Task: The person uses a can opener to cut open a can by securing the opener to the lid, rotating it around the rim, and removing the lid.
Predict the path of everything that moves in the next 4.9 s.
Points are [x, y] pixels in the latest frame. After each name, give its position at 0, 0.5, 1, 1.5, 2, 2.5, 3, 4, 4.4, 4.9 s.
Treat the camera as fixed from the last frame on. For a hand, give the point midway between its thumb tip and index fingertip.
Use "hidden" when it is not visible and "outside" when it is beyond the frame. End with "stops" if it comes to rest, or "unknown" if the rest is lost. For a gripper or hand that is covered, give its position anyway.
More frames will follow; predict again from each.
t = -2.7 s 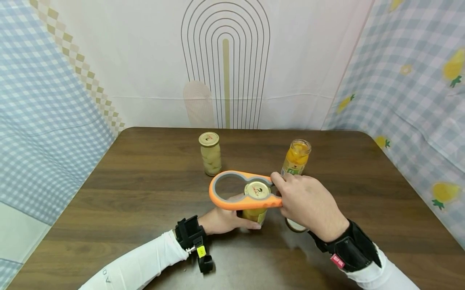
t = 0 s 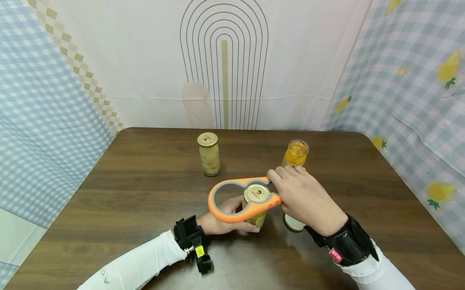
right hand: [281, 187] [280, 184] [278, 181] [277, 178] [273, 177] [272, 176] [271, 173] [270, 169] stops

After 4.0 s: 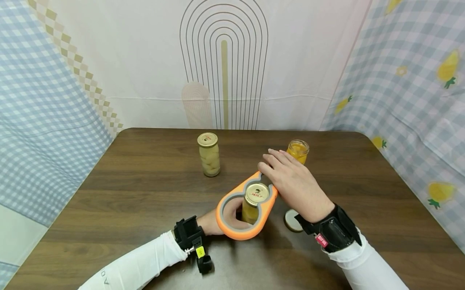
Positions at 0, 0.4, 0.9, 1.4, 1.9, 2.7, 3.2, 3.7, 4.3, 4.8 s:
right hand: [270, 169] [268, 168] [268, 167] [267, 166] [265, 166] [265, 163] [265, 166] [263, 167] [258, 166] [258, 167]

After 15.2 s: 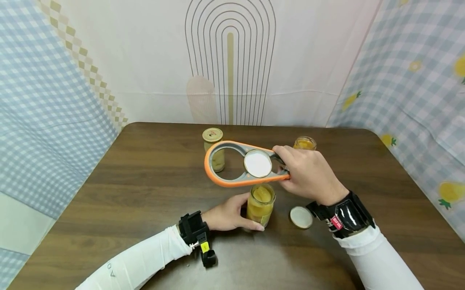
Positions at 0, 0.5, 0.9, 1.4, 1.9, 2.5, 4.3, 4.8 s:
orange and gray jar opener: [256, 164] [259, 165] [262, 168] [264, 171] [262, 175] [259, 177] [261, 192] [261, 193]
glass jar of yellow fruit: [261, 206] [261, 205] [261, 203] [259, 199] [258, 197] [258, 197] hidden hidden
gold jar lid with white underside: [258, 164] [261, 164] [265, 167] [266, 170] [265, 174] [262, 177] [262, 190] [262, 191]
left hand: [267, 215] [267, 213] [268, 209] [267, 202] stops
right hand: [280, 160] [283, 161] [286, 163] [288, 166] [286, 169] [285, 171] [286, 184] [285, 185]

